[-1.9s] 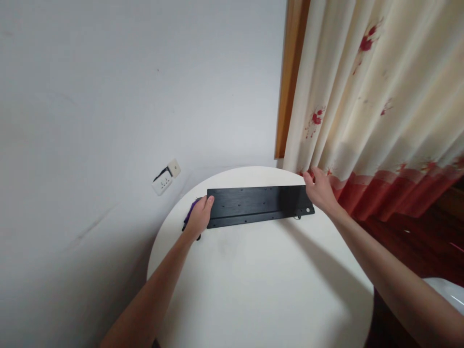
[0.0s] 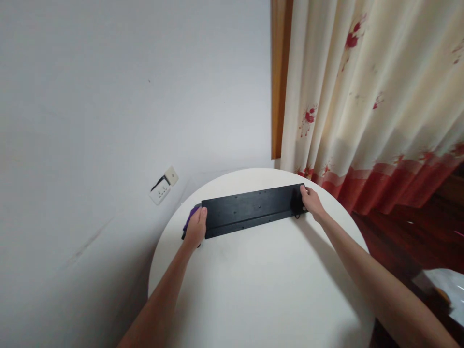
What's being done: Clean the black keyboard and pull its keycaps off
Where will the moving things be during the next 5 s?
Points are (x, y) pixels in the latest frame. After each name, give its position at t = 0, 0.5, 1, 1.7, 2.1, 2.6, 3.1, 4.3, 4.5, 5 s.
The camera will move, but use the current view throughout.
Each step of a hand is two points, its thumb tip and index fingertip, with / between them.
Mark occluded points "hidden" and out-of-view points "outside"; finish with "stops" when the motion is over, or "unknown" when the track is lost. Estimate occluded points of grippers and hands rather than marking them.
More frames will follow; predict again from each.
black wired keyboard: (252, 210) (270, 225) (270, 241) (268, 227) stops
slim beige toothbrush: (231, 201) (231, 201) (231, 201) (231, 201) (233, 200) (249, 207) (254, 217) (229, 221) (232, 221) (243, 219)
left hand: (206, 208)/(211, 210) (208, 238)/(212, 224) (210, 264)/(210, 244) (216, 222)/(215, 214) (229, 202)/(229, 200) (242, 206)/(242, 208) (224, 211)/(227, 204) (201, 207)/(216, 211) stops
right hand: (301, 185)/(299, 190) (335, 217)/(330, 212) unknown

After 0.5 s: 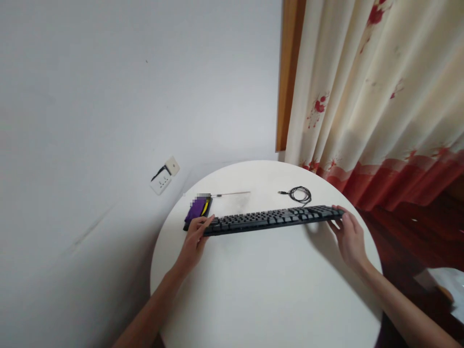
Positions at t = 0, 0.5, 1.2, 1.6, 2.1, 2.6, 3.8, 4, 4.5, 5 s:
black wired keyboard: (274, 219) (273, 235) (272, 222) stops
slim beige toothbrush: (234, 193) (234, 193) (234, 193) (235, 193) (252, 200) (257, 210) (231, 214) (234, 214) (246, 212) (255, 211)
left hand: (209, 231)/(213, 217) (211, 256)/(211, 237) (218, 215)/(217, 206) (231, 194)/(231, 192) (245, 199)/(245, 201) (226, 204)/(229, 197) (203, 199)/(218, 203) stops

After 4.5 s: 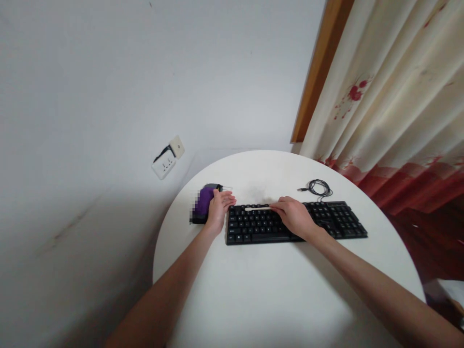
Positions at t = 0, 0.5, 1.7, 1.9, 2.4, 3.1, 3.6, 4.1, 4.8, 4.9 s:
slim beige toothbrush: (265, 208) (275, 207) (260, 207) (262, 207) (267, 207) (279, 206) (288, 206) (279, 206) (297, 205) (293, 205)
left hand: (215, 188)/(231, 194) (218, 188)/(233, 196) (221, 188)/(235, 198) (221, 189)/(234, 199) (221, 189)/(234, 198) (222, 188)/(235, 199) (223, 189)/(237, 200) (227, 190)/(238, 190) (242, 200)/(244, 202) (243, 202)/(245, 202)
right hand: (274, 208)/(270, 211) (282, 207)/(277, 207) (268, 206)/(264, 210) (270, 206)/(267, 209) (276, 206)/(276, 213) (287, 204)/(284, 206) (297, 204)/(293, 207) (288, 205)/(284, 207) (308, 204)/(302, 205) (303, 204)/(297, 205)

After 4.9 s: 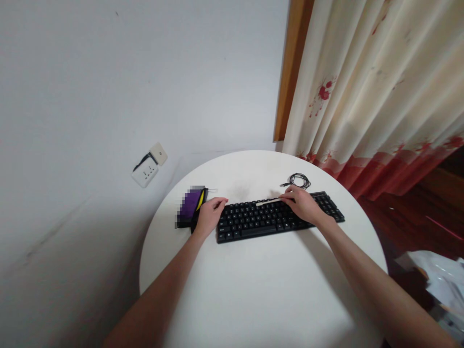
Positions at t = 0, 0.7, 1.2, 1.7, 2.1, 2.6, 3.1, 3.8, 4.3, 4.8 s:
slim beige toothbrush: (275, 200) (284, 199) (297, 197) (298, 195) (312, 195) (315, 190) (331, 189) (333, 186) (337, 185) (342, 184)
left hand: (227, 202)/(229, 202) (222, 198)/(228, 201) (221, 198)/(226, 202) (220, 198)/(225, 202) (219, 195)/(225, 202) stops
right hand: (283, 199)/(278, 200) (292, 198)/(288, 198) (302, 195)/(298, 194) (302, 193)/(300, 194) (315, 190)/(319, 185) (321, 181)/(325, 178) (339, 180)/(336, 187) (344, 178)/(341, 185) unknown

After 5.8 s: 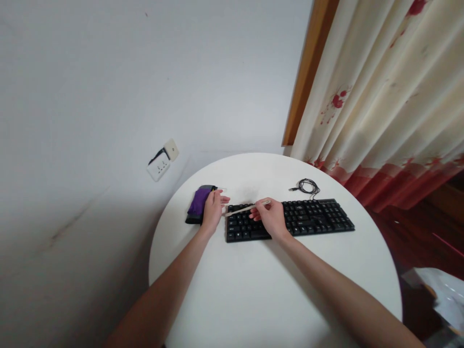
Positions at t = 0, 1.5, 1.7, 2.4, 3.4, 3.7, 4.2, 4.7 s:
slim beige toothbrush: (248, 208) (255, 208) (257, 207) (270, 207) (278, 206) (295, 204) (291, 204) (321, 200)
left hand: (219, 191)/(224, 192) (229, 197)/(233, 200) stops
right hand: (255, 202)/(256, 204) (264, 201)/(265, 204) (265, 201)/(266, 203) (279, 202)/(279, 205) (287, 201)/(286, 205) (305, 200)/(304, 201) (300, 197)/(301, 201) (331, 194)/(332, 196)

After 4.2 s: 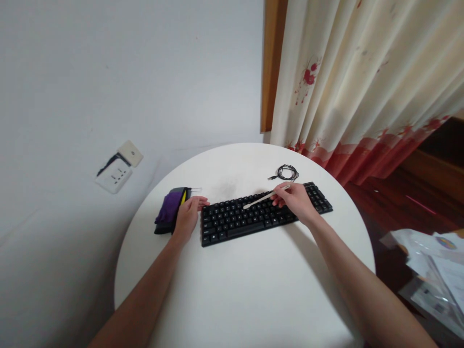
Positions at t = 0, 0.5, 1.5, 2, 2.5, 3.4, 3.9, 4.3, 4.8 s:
slim beige toothbrush: (266, 197) (297, 187) (294, 187) (303, 185) (316, 184) (331, 184) (338, 185) (334, 181) (327, 175)
right hand: (275, 189)/(276, 192) (306, 181)/(307, 182) (302, 176)/(306, 181) (309, 177)/(311, 183) (326, 174)/(323, 181) unknown

